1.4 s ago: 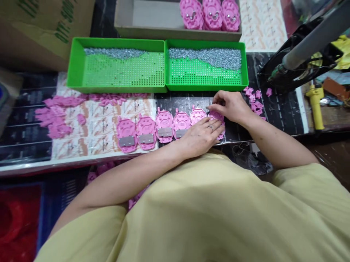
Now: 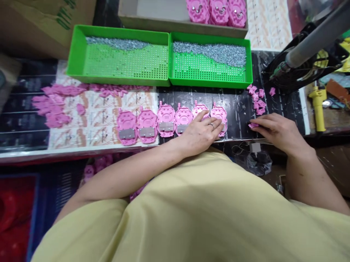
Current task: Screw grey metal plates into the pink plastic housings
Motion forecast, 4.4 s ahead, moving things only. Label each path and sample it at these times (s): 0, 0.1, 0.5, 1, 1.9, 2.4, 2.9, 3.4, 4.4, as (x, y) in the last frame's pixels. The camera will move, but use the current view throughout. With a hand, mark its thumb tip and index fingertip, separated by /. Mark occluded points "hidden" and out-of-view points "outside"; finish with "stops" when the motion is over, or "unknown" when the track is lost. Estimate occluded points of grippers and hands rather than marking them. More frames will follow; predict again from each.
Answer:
small pink plastic clip: (253, 125) (250, 123) (217, 107) (215, 107) (214, 109) (215, 108) (217, 109) (216, 107) (219, 106)
right hand: (251, 127)/(249, 125) (250, 125)/(250, 124) (220, 108)/(218, 109) (219, 112)/(214, 112) (218, 110)/(217, 113) (216, 108)/(220, 113) (221, 112)/(219, 112) (219, 107)/(216, 109) (270, 94)/(268, 88)

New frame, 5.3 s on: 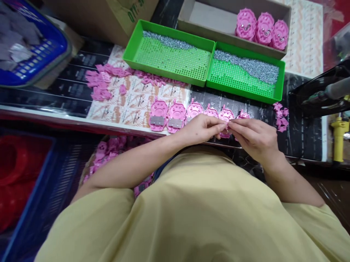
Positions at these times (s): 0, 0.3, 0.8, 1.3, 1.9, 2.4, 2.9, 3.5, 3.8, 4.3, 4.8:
small pink plastic clip: (226, 126) (226, 111) (224, 110) (228, 110) stops
small pink plastic clip: hidden hidden hidden hidden hidden hidden hidden hidden (285, 122) (216, 122) (178, 121)
left hand: (228, 127)/(229, 130) (226, 134)/(229, 130) (226, 133)/(226, 130) (225, 136)/(227, 131) (238, 131)/(233, 141) (207, 123)/(210, 125) (208, 133)/(212, 127) (208, 134)/(214, 129) (210, 134)/(214, 127) (223, 120)/(223, 130) (188, 105)/(195, 124)
right hand: (232, 127)/(226, 124) (230, 111)/(227, 111) (228, 116)/(227, 115) (259, 116)/(255, 112) (256, 138)/(254, 134) (218, 116)/(214, 113) (210, 115)/(211, 116) (231, 111)/(228, 109) (285, 124)/(282, 117) (221, 127)/(221, 120) (198, 122)/(191, 122)

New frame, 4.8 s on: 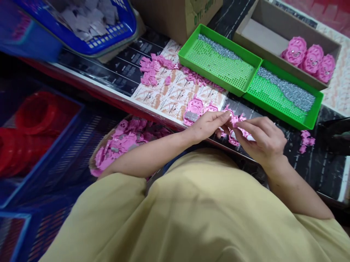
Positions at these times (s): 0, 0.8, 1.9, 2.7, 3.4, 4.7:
small pink plastic clip: (231, 124) (229, 113) (233, 111) (233, 111) hidden hidden
small pink plastic clip: hidden hidden hidden (301, 136) hidden (211, 107)
left hand: (241, 113)/(231, 129) (223, 134)/(224, 125) (221, 131)/(226, 128) (237, 136)/(237, 137) (233, 139)/(216, 146) (208, 125)/(212, 126)
right hand: (236, 128)/(233, 127) (234, 114)/(232, 113) (242, 115)/(238, 114) (294, 141)/(293, 139) (217, 142)/(215, 116) (211, 110)/(215, 110)

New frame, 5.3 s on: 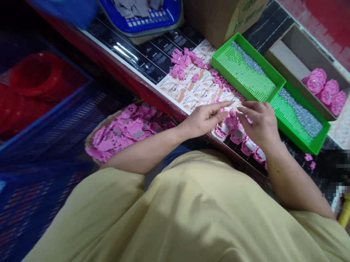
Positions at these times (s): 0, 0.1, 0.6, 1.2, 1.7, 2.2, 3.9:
small pink plastic clip: hidden hidden (228, 124) (223, 121) (217, 106) hidden (219, 104)
left hand: (233, 116)/(236, 107) (237, 118)/(238, 100) (239, 124)/(228, 129) (220, 121)/(224, 119) (212, 127)/(213, 116) (209, 126)/(213, 118) (216, 114)/(219, 104)
right hand: (234, 116)/(232, 113) (231, 124)/(230, 111) (228, 126)/(231, 119) (227, 126)/(222, 123) (219, 106)/(220, 108) unknown

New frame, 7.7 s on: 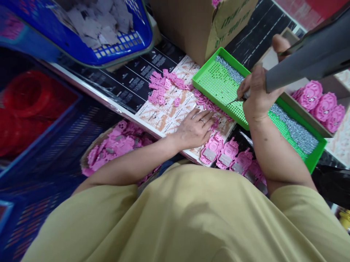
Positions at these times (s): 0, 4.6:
grey electric screwdriver: (272, 79) (303, 111)
left hand: (211, 130)/(214, 120) (222, 143)/(224, 130)
right hand: (266, 61)/(254, 69) (309, 101)/(266, 119)

